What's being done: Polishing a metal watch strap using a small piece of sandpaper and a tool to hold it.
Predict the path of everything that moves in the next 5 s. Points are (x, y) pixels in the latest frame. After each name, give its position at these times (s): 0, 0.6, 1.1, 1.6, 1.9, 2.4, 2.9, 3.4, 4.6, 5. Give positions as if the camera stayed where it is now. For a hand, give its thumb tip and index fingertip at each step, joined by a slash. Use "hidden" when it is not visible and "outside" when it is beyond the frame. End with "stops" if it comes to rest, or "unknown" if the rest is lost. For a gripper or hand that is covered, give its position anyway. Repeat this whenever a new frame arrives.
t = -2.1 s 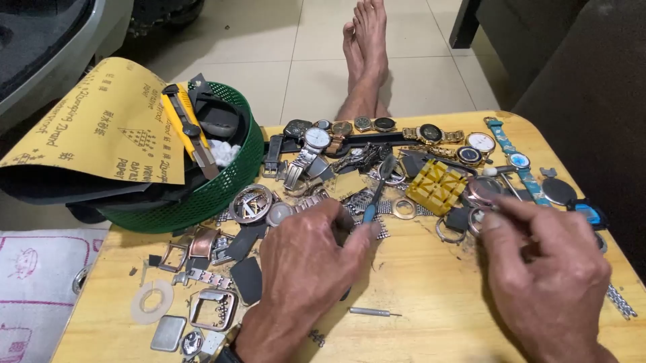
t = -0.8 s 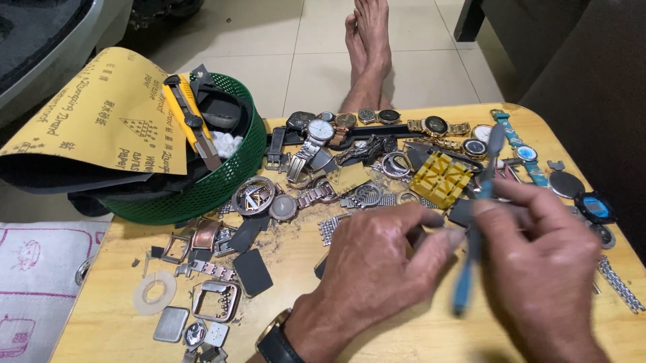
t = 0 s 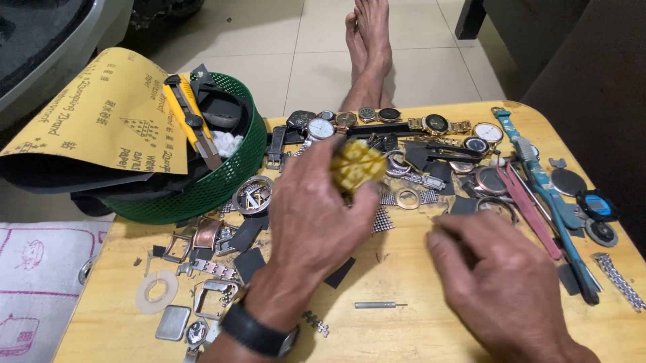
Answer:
yellow slotted strap holder block: (357, 166) (312, 178) (302, 174) (304, 178) (302, 183) (271, 171) stops
metal watch strap with rectangular case: (382, 219) (382, 219) (382, 219) (382, 219) (351, 212) (364, 218) (362, 223) (287, 195) (336, 215) (331, 210)
dark square sandpaper piece: (340, 272) (340, 272) (351, 247) (352, 256) stops
small yellow-backed sandpaper piece: (347, 177) (347, 177) (347, 177) (347, 177) (347, 177) (347, 177) (347, 177) (334, 180) (367, 184) (364, 186)
left hand: (362, 186)/(341, 139) (324, 198)/(297, 161) (317, 194)/(280, 155) (319, 200)/(281, 159) (310, 205)/(285, 167) (359, 221)/(364, 202) (366, 243)/(386, 207) (292, 194)/(302, 205) (363, 224)/(355, 201) (350, 211)/(347, 192)
right hand: (441, 245)/(439, 230) (363, 256)/(364, 255) (370, 247)/(375, 245) (403, 235)/(404, 234) (375, 228)/(384, 205) (380, 236)/(393, 213) (379, 227)/(373, 225) (351, 203)/(336, 162) (387, 192)/(381, 187) (385, 203)/(378, 192)

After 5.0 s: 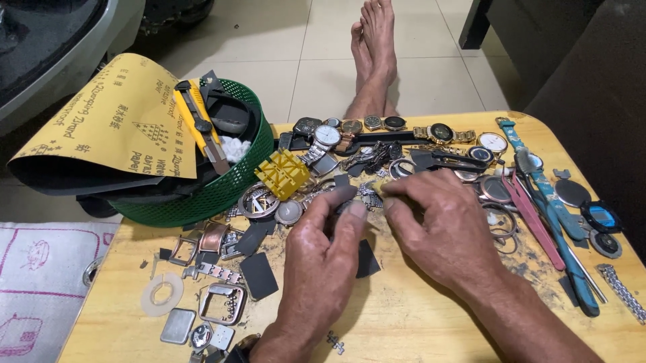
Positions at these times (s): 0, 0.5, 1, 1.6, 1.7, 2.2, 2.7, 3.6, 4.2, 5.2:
metal watch strap with rectangular case: (341, 212) (349, 208) (351, 219) (341, 218) (340, 218) (342, 213) (360, 207) (349, 213) (353, 216) (361, 215)
silver pin punch tool: hidden (443, 246) (443, 246) (443, 246) (443, 246) (443, 246) (443, 246) (400, 211) (404, 210) (400, 220)
left hand: (360, 213)/(356, 194) (331, 197)/(350, 204) (341, 205)/(347, 194) (365, 212)/(368, 199) (363, 213)/(368, 200) (357, 213)/(353, 184) (365, 215)/(349, 175) (365, 220)/(363, 195) (363, 225)/(366, 203) (356, 230)/(368, 206)
right hand: (394, 206)/(386, 196) (455, 214)/(442, 200) (424, 218)/(426, 197) (436, 232)/(446, 210) (485, 220)/(484, 211) (527, 217)/(525, 208) (460, 180)/(469, 154) (379, 220)/(373, 211) (386, 216)/(379, 212) (381, 223)/(384, 226)

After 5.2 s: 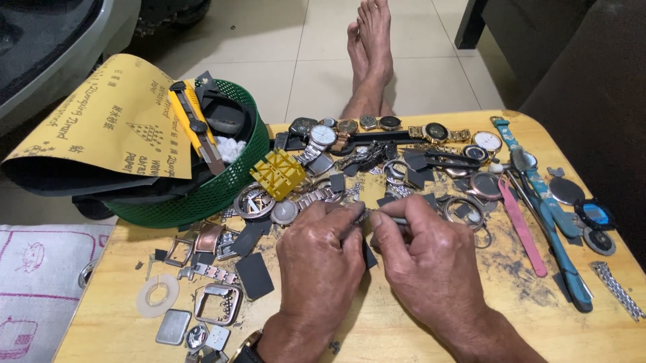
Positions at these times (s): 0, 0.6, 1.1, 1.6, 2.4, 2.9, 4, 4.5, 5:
metal watch strap with rectangular case: (357, 215) (363, 223) (367, 221) (365, 222) (372, 231) (373, 235) (365, 214) (353, 206) (355, 208)
silver pin punch tool: (396, 220) (397, 220) (393, 217) (392, 216) (417, 211) (412, 212) (413, 214) (419, 212) (404, 210)
left hand: (352, 230)/(363, 207) (357, 231)/(368, 215) (359, 228)/(370, 220) (361, 234)/(370, 224) (352, 217)/(347, 179) (359, 219)/(352, 193) (376, 230)/(358, 196) (353, 212)/(353, 195) (361, 220)/(368, 216)
right hand: (377, 223)/(380, 226) (377, 221)/(380, 233) (380, 225)/(383, 226) (378, 227)/(381, 222) (390, 216)/(387, 209) (383, 222)/(387, 209) (387, 210)/(378, 208) (390, 207)/(386, 203) (380, 213)/(375, 205)

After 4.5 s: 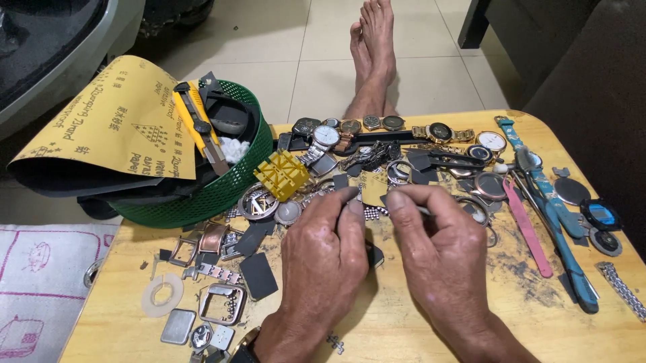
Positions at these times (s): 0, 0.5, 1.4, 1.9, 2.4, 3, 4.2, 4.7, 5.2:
metal watch strap with rectangular case: (355, 204) (358, 206) (326, 208) (330, 207) (333, 211) (346, 212) (350, 215) stops
silver pin punch tool: (422, 210) (407, 208) (391, 256) (389, 258) (386, 259) (391, 193) stops
left hand: (355, 210)/(356, 193) (363, 218)/(370, 214) (339, 208)/(336, 197) (346, 209)/(344, 201) (353, 212)/(347, 201) (361, 217)/(362, 208) (362, 222)/(362, 216) stops
right hand: (393, 205)/(389, 201) (383, 211)/(378, 203) (396, 222)/(383, 208) (422, 266)/(393, 261) (392, 262)/(397, 269) (393, 196)/(403, 179) (389, 201)/(398, 183) stops

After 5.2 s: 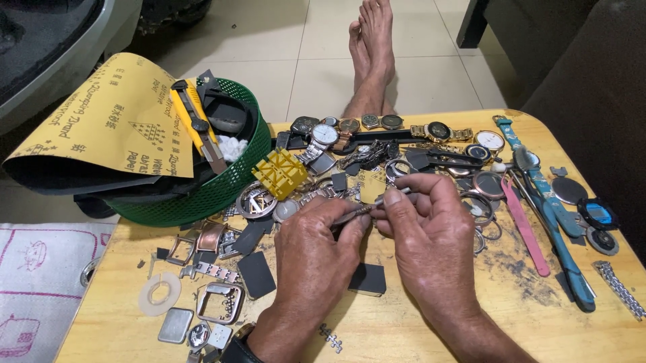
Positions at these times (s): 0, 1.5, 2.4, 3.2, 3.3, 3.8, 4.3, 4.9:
metal watch strap with rectangular case: (350, 215) (383, 225) (396, 235) (364, 206) (360, 207) (361, 210) (363, 215) (361, 218)
silver pin punch tool: (393, 196) (440, 219) (449, 220) hidden hidden hidden hidden hidden
left hand: (363, 223)/(363, 217) (341, 211)/(350, 182) (337, 195)/(341, 204) (349, 210)/(358, 219) (341, 207)/(351, 209) (346, 208)/(363, 202) (354, 204)/(359, 203) (350, 200)/(360, 210)
right hand: (388, 202)/(397, 183) (406, 204)/(410, 187) (411, 211)/(419, 194) (387, 220)/(382, 196) (379, 222)/(375, 215) (377, 221)/(363, 211) (379, 220)/(368, 197) (381, 214)/(376, 207)

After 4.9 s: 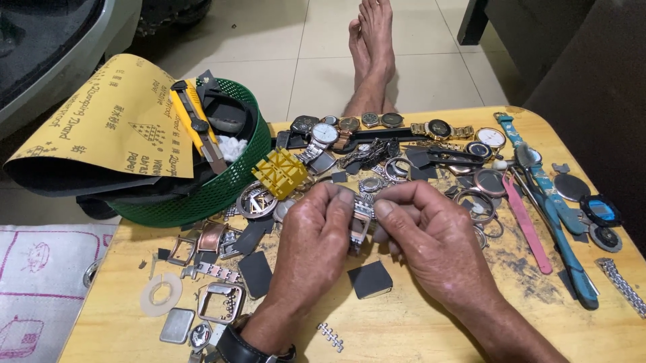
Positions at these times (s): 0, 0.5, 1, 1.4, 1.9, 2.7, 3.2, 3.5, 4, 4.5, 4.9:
metal watch strap with rectangular case: (361, 218) (358, 218) (355, 211) (348, 212) (351, 211) (353, 212) (353, 210) (354, 210) (353, 211) (354, 213) (362, 218)
silver pin punch tool: hidden hidden hidden (406, 188) (402, 194) (403, 194) (405, 193) (404, 194) (405, 194) (405, 196) (401, 201)
left hand: (350, 199)/(360, 209) (387, 236)/(386, 236) (376, 227)/(377, 223) (356, 217)/(359, 217) (360, 220)/(364, 210) (358, 225)/(361, 220) (360, 221)/(361, 213) (359, 223)/(362, 213) (360, 223)/(362, 214) (358, 223)/(362, 219) (361, 230)/(365, 221)
right hand: (381, 214)/(377, 207) (395, 200)/(381, 186) (400, 196)/(390, 189) (401, 203)/(395, 179) (393, 201)/(383, 193) (392, 199)/(382, 197) (395, 200)/(384, 197) (392, 201)/(382, 197) (394, 202)/(384, 199) (388, 203)/(383, 202) (384, 209)/(382, 213)

